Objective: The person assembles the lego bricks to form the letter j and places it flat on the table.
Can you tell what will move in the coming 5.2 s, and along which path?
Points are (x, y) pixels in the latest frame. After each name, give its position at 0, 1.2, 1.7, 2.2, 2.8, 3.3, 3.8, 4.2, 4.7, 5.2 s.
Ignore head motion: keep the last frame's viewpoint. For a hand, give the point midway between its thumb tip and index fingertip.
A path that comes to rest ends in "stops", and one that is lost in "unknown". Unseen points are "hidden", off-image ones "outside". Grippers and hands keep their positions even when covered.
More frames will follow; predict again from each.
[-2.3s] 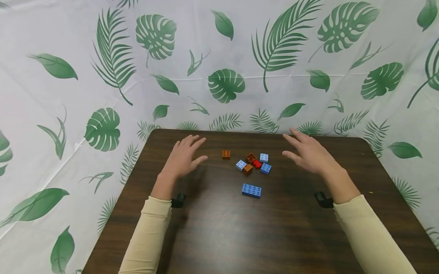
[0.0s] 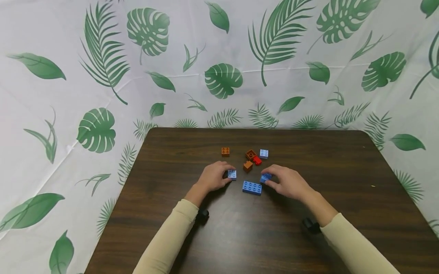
light blue square lego brick: (232, 174) (233, 174) (233, 172) (241, 176) stops
left hand: (236, 174) (236, 174) (237, 172) (245, 176) (247, 178) stops
right hand: (265, 178) (261, 182) (260, 181) (260, 180) (260, 181) (260, 181) (259, 180) (261, 164) (267, 155) (269, 156)

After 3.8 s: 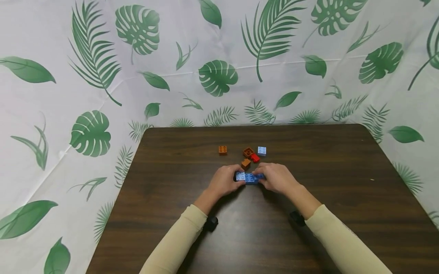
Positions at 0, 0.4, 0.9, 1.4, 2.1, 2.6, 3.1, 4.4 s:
light blue square lego brick: (261, 151) (261, 151) (261, 151) (265, 151) (268, 151) (263, 158) (261, 170) (259, 172)
right hand: (257, 178) (259, 162) (265, 152) (266, 153) (270, 151) (265, 158) (262, 170) (261, 174)

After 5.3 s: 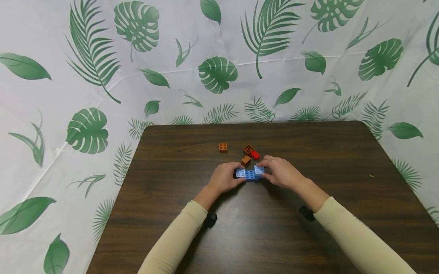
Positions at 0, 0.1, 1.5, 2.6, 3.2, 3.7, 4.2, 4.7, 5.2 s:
orange-brown square lego brick: (246, 161) (246, 161) (245, 160) (256, 152) (262, 163) (260, 166) stops
right hand: (261, 172) (261, 173) (244, 161) (258, 152) (263, 163) (261, 166) stops

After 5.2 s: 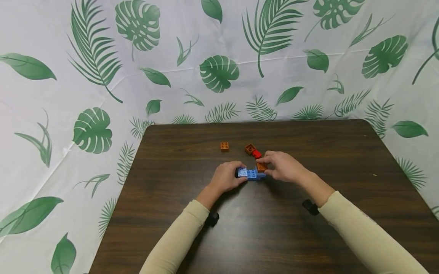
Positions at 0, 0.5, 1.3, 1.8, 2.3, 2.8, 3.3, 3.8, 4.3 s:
orange-brown square lego brick: (250, 149) (250, 149) (250, 149) (250, 149) (250, 149) (251, 150) (254, 146) (266, 142) (269, 146)
right hand: (262, 168) (262, 168) (261, 169) (254, 156) (252, 149) (255, 150) (257, 146) (267, 143) (272, 148)

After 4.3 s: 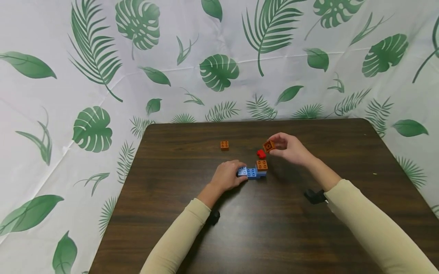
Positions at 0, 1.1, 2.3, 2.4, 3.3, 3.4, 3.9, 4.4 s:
orange-brown square lego brick: (269, 145) (263, 161) stops
right hand: (271, 147) (263, 162) stops

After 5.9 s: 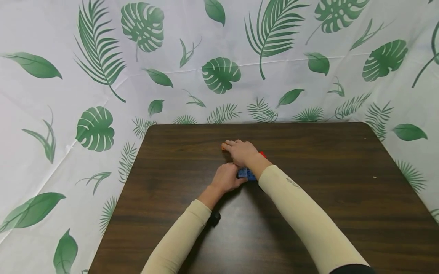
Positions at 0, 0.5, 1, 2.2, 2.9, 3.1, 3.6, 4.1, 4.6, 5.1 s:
orange-brown square lego brick: (224, 147) (225, 146) (225, 145) hidden (237, 147) (241, 145) (253, 147) (262, 155) stops
right hand: (228, 152) (229, 152) (232, 155) (240, 159) (242, 153) (242, 148) (254, 147) (263, 155) stops

